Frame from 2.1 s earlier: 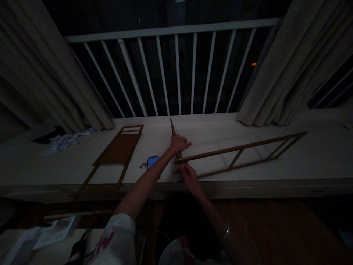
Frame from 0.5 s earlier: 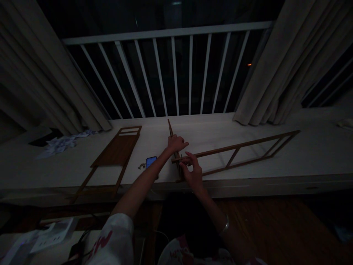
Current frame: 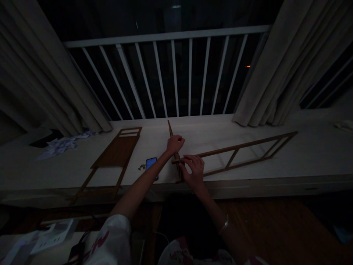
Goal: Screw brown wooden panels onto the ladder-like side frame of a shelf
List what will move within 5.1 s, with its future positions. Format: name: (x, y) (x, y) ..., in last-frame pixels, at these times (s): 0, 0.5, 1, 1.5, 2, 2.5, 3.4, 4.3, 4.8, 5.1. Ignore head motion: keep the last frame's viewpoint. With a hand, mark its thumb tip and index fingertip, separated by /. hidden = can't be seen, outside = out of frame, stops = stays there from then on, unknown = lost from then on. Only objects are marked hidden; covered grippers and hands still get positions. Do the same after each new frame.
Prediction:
ladder-like wooden side frame: (233, 155) (236, 156) (235, 155) (234, 157) (234, 157) (233, 157) (243, 159) stops
brown wooden panel: (174, 146) (176, 147) (177, 147) (174, 147) (174, 147) (174, 147) (181, 151) stops
small metal hex key: hidden hidden hidden hidden hidden (182, 165) (195, 171) (199, 173) (199, 171) (199, 169)
left hand: (183, 139)/(184, 141) (175, 145)/(179, 143) (178, 163)/(181, 155) (177, 163)/(181, 156) (177, 164)/(180, 155) (175, 165)/(179, 154) (189, 171)/(192, 160) stops
right hand: (183, 165)/(181, 161) (184, 165)/(183, 160) (184, 165)/(183, 161) (182, 166)/(178, 162) (179, 166)/(177, 165) (179, 168)/(182, 163) (195, 175)/(195, 173) (200, 175)/(200, 174) (201, 174)/(200, 170) (201, 174)/(203, 166)

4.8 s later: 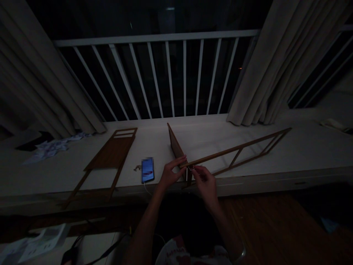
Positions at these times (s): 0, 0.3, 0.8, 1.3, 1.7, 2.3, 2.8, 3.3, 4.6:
small metal hex key: (192, 169) (193, 166) (188, 167) (187, 170) (186, 172) (189, 171) (190, 171) (193, 173) (193, 168)
right hand: (195, 171)/(194, 168) (194, 171)/(196, 163) (191, 172)/(189, 167) (191, 172)/(188, 171) (189, 173)/(188, 171) (189, 174)/(192, 170) (190, 174)/(189, 175) (191, 174)/(194, 175) (195, 172)/(193, 168)

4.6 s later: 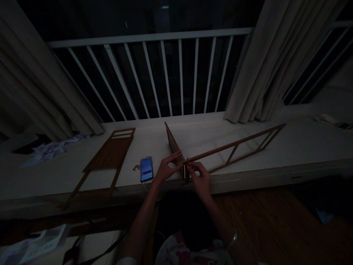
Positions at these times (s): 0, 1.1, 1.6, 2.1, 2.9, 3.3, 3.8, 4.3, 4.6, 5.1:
small metal hex key: (189, 165) (181, 167) (185, 169) (190, 169) (194, 166) (193, 167) (186, 165) (182, 171) (184, 169) (186, 169)
right hand: (191, 168)/(189, 165) (185, 168)/(186, 167) (188, 171)/(188, 167) (191, 171)/(188, 170) (193, 168)/(200, 167) (193, 169)/(191, 169) (190, 168)/(187, 165) (188, 168)/(185, 168) (187, 169)/(189, 165) (187, 169)/(187, 171)

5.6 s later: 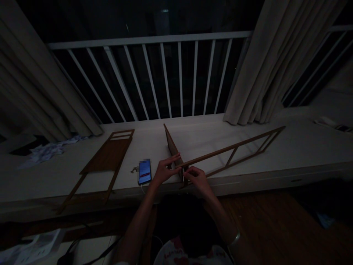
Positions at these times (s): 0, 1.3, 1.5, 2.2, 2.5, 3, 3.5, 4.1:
right hand: (185, 174)/(187, 175) (188, 171)/(188, 170) (188, 171)/(186, 174) (186, 174)/(183, 172) (183, 174)/(179, 169) (183, 172)/(180, 171) (183, 174)/(186, 171) (185, 174)/(188, 174)

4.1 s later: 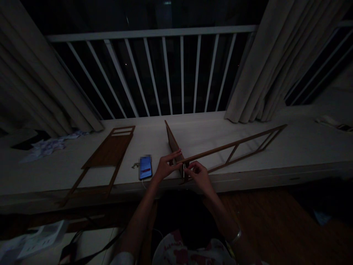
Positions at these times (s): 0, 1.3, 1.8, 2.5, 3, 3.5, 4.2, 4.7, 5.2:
small metal hex key: (187, 169) (189, 164) (191, 162) (182, 165) (182, 168) (184, 169) (185, 168) (186, 168) (189, 168)

